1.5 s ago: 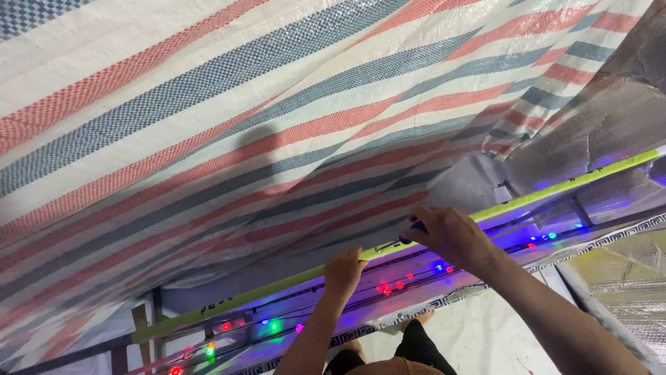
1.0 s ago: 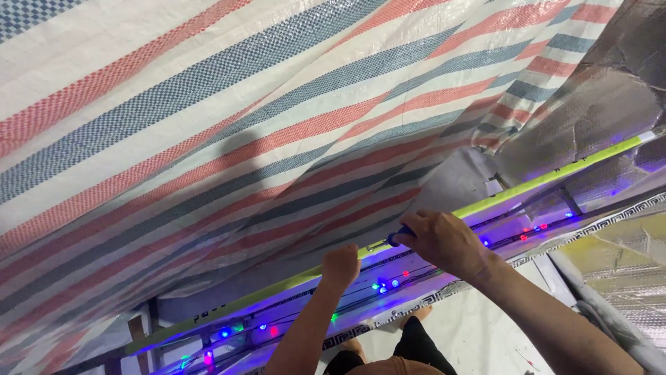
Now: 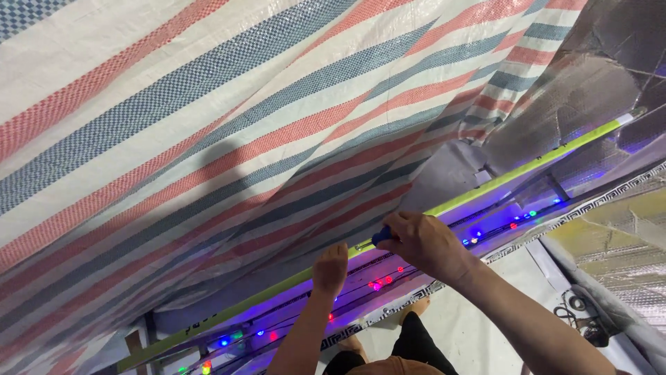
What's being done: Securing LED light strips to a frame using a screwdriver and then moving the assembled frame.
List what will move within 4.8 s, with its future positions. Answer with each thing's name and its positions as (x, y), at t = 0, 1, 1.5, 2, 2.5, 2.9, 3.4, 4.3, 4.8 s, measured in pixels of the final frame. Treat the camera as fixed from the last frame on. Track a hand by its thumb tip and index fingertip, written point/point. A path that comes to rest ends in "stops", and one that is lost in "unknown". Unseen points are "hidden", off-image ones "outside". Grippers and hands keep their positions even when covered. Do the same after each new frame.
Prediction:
blue and orange screwdriver: (381, 236) (387, 231) (396, 237) (431, 301) (425, 301) (425, 290) (433, 272) (414, 288) (416, 292)
left hand: (341, 253)/(339, 251) (342, 247)/(341, 249) (343, 257)/(341, 242) (372, 310)/(368, 306) (370, 314)/(367, 308) (371, 316)/(369, 309) (373, 315)/(370, 308) (371, 320)/(370, 310) (378, 323)/(378, 302)
right hand: (382, 247)/(388, 230) (380, 245)/(388, 226) (394, 247)/(394, 230) (435, 308)/(432, 295) (429, 306)/(428, 291) (427, 287)/(435, 281) (436, 252)/(450, 256) (409, 289)/(408, 274) (413, 301)/(414, 286)

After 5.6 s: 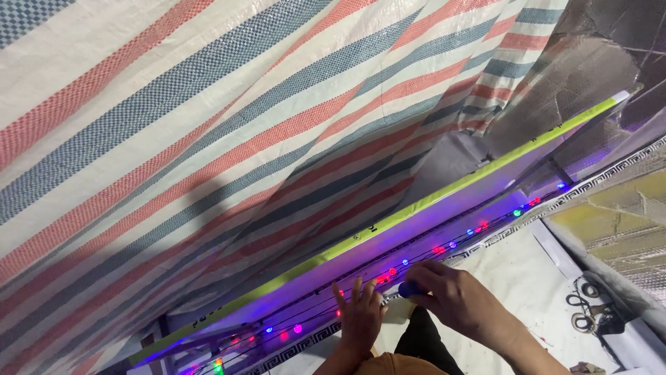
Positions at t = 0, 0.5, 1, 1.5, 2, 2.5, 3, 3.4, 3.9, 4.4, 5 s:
blue and orange screwdriver: (408, 290) (410, 290) (412, 288) (404, 284) (378, 289) (370, 296) (248, 371) (261, 372) outside (281, 354) (304, 348)
left hand: (386, 307)/(377, 297) (388, 299)/(373, 300) (389, 298)/(375, 298) (360, 339)/(360, 336) outside/(357, 374) outside outside outside outside (234, 373)/(236, 373) (232, 307)/(229, 295)
right hand: (413, 298)/(404, 283) (415, 301)/(406, 287) (419, 297)/(410, 280) (410, 295)/(399, 281) (384, 303)/(377, 270) (380, 314)/(378, 283) outside/(247, 363) outside outside (284, 351)/(286, 350) (295, 354)/(298, 346)

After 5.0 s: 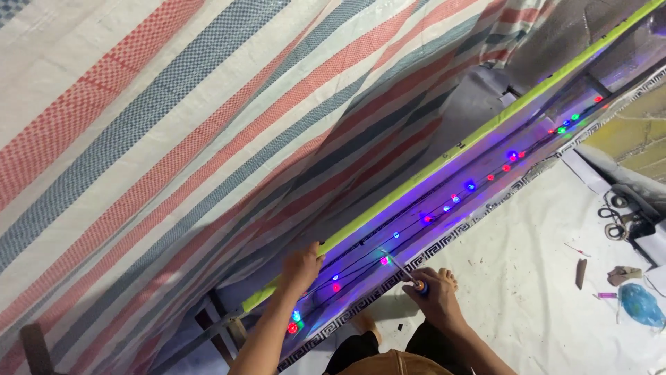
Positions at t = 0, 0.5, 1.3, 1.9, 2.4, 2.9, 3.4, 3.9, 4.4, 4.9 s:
blue and orange screwdriver: (412, 281) (419, 276) (425, 258) (378, 238) (374, 238) (371, 242) (375, 239) (365, 244) (367, 239) (379, 252)
long metal frame with yellow edge and LED lights: (458, 182) (458, 182) (458, 182) (421, 215) (426, 213) (427, 215) (428, 212) (435, 203) (435, 198) (428, 199)
left hand: (321, 258)/(315, 248) (322, 258)/(310, 230) (279, 275)/(284, 273) (280, 285)/(283, 282) (284, 288)/(284, 283) (291, 284)/(297, 277) (319, 264)/(321, 260) (322, 263)/(324, 257) (306, 274)/(300, 244) (302, 269)/(302, 265)
right hand: (406, 288)/(405, 281) (398, 282)/(394, 279) (407, 260)/(401, 262) (375, 226)/(368, 227) (371, 220)/(368, 224) (370, 225)/(368, 224) (372, 222)/(371, 223) (363, 230)/(357, 239) (367, 223)/(364, 226) (371, 233)/(385, 225)

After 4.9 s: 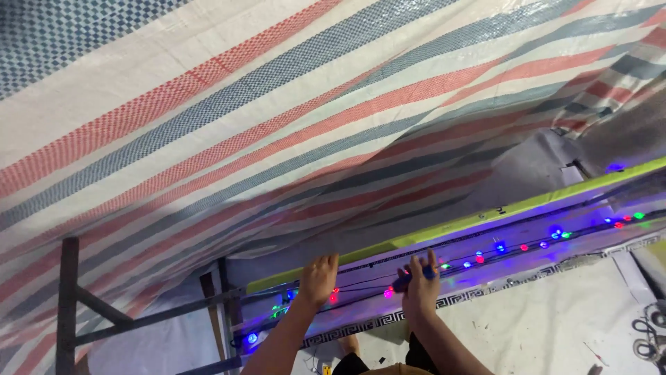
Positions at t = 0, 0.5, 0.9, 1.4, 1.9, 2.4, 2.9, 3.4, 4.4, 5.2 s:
blue and orange screwdriver: (416, 276) (377, 251) (378, 250) (379, 249) (327, 261) (331, 265) (366, 275) (357, 277) (358, 273) (387, 264)
long metal frame with yellow edge and LED lights: (484, 242) (489, 244) (492, 244) (490, 246) (482, 244) (483, 245) (486, 250) (494, 250) (498, 250) (500, 246)
left hand: (333, 265)/(334, 261) (337, 272)/(332, 268) (333, 272)/(332, 256) (301, 280)/(299, 272) (306, 280)/(301, 273) (319, 302)/(315, 291) (302, 277)/(307, 273) (298, 278)/(300, 276) (322, 269)/(327, 267) (319, 270)/(321, 268)
right hand: (415, 255)/(429, 252) (381, 260)/(377, 249) (381, 256)/(381, 249) (381, 260)/(381, 250) (331, 274)/(322, 253) (333, 267)/(334, 264) (353, 273)/(363, 258) (360, 263)/(361, 260) (354, 254)/(358, 259) (395, 238)/(392, 246)

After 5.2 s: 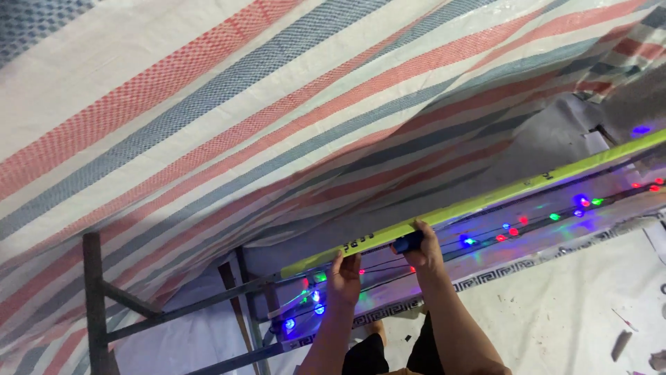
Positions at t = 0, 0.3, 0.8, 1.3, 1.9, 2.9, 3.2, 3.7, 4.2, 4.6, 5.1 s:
blue and orange screwdriver: (410, 241) (457, 233) (470, 231) (467, 233) (513, 226) (515, 221) (516, 218) (601, 205) (591, 195) stops
long metal frame with yellow edge and LED lights: (531, 210) (535, 213) (523, 219) (517, 224) (496, 229) (495, 238) (493, 239) (497, 224) (456, 248) (470, 252) (471, 244)
left hand: (340, 252)/(341, 250) (343, 256)/(349, 247) (408, 233)/(411, 232) (402, 239)/(402, 240) (414, 234)/(419, 235) (458, 224)/(460, 223) (461, 223)/(463, 219) (526, 209)/(529, 210) (498, 205)/(500, 205) (516, 204)/(518, 201) (550, 186)/(549, 186)
right hand: (417, 214)/(413, 223) (468, 220)/(472, 216) (480, 216)/(473, 213) (473, 216)/(466, 216) (519, 211)/(517, 209) (524, 206)/(514, 203) (524, 206)/(521, 207) (613, 188)/(622, 185) (597, 178)/(587, 180) (604, 180)/(590, 178) (601, 175)/(594, 174)

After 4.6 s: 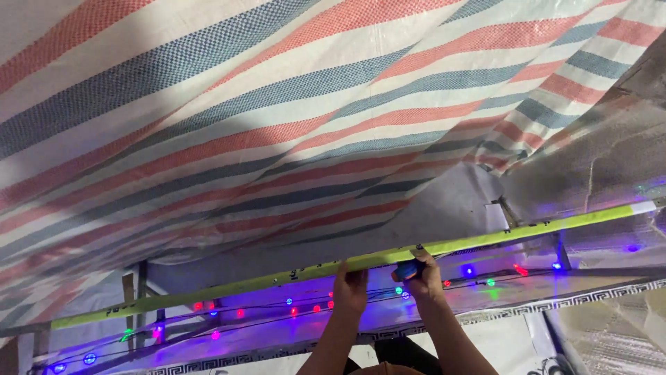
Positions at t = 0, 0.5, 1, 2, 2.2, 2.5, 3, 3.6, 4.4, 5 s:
blue and orange screwdriver: (409, 270) (411, 264) (409, 278) (409, 251) (412, 253) (412, 250) (446, 245) (529, 232) (529, 230) (582, 217)
long metal frame with yellow edge and LED lights: (283, 306) (284, 299) (279, 298) (278, 304) (280, 302) (280, 302) (281, 298) (293, 294) (290, 293) (296, 293)
left hand: (343, 265)/(349, 262) (375, 253)/(377, 252) (368, 254)/(373, 253) (381, 267)/(382, 252) (386, 267)/(384, 254) (396, 263)/(393, 252) (396, 263)/(391, 251) (432, 262)/(436, 230) (475, 248)/(474, 237) (474, 247)/(469, 237)
right hand: (418, 257)/(413, 252) (420, 251)/(418, 248) (415, 261)/(420, 251) (409, 261)/(411, 254) (403, 261)/(406, 251) (412, 264)/(410, 248) (445, 257)/(446, 244) (518, 251)/(514, 220) (530, 238)/(532, 223) (589, 227)/(579, 216)

